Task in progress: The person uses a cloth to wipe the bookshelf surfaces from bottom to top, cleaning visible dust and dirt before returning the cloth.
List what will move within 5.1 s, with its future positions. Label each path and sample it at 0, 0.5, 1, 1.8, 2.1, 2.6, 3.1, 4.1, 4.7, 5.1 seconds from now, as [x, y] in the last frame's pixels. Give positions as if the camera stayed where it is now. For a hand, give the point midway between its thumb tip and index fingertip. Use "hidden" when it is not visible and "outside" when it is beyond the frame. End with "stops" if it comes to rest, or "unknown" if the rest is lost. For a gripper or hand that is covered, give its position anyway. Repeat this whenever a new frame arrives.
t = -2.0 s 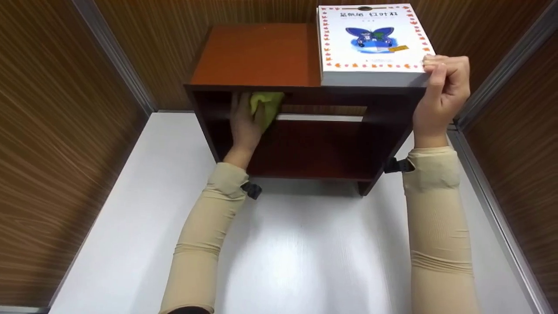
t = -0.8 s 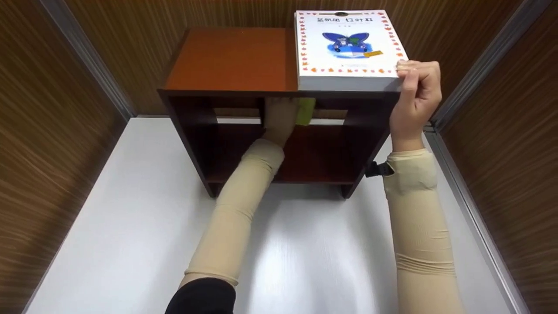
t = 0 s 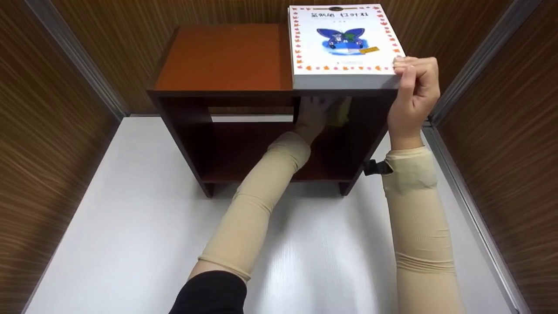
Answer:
yellow-green cloth: [338, 111] [320, 111] [252, 109] [272, 105] [306, 108] [340, 110] [324, 109] [234, 105] [287, 107] [321, 108]
left hand: [332, 108] [315, 107] [255, 103] [266, 102] [303, 105] [331, 117] [315, 114] [236, 109] [281, 110] [309, 117]

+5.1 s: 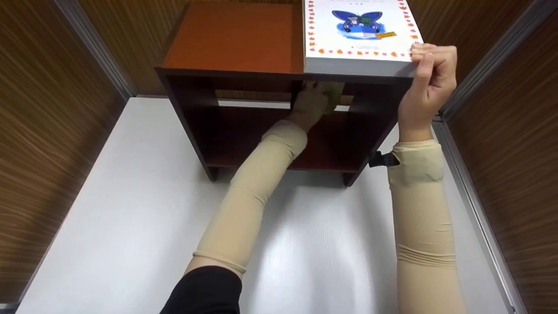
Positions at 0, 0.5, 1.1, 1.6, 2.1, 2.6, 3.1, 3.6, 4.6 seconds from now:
yellow-green cloth: [331, 96] [351, 97] [391, 107] [377, 107] [363, 132] [366, 123] [397, 103] [383, 110] [362, 121]
left hand: [319, 105] [343, 99] [384, 80] [380, 99] [363, 125] [365, 116] [396, 76] unknown

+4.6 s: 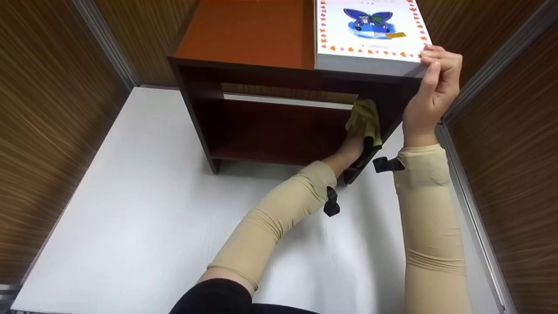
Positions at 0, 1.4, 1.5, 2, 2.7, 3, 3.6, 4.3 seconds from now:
yellow-green cloth: [366, 120] [392, 98] [386, 106] [367, 130] [395, 107] [397, 110] [388, 98] [374, 105]
left hand: [367, 115] [394, 73] unknown

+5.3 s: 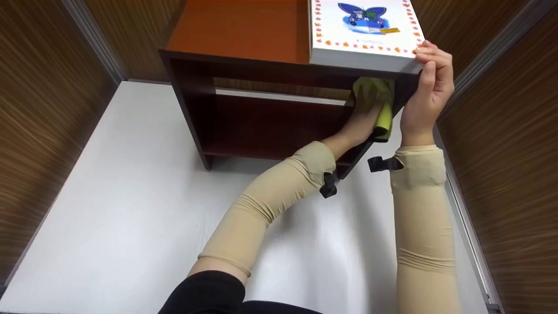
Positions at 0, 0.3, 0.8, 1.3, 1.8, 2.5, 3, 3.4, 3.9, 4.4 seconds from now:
yellow-green cloth: [378, 103] [394, 105] [382, 105] [366, 126] [363, 130] [392, 97] [373, 108] [360, 129] [364, 123] [391, 96]
left hand: [383, 90] [397, 83] [392, 107] [372, 131] [373, 134] [402, 91] [382, 116] [369, 132] [377, 125] [406, 91]

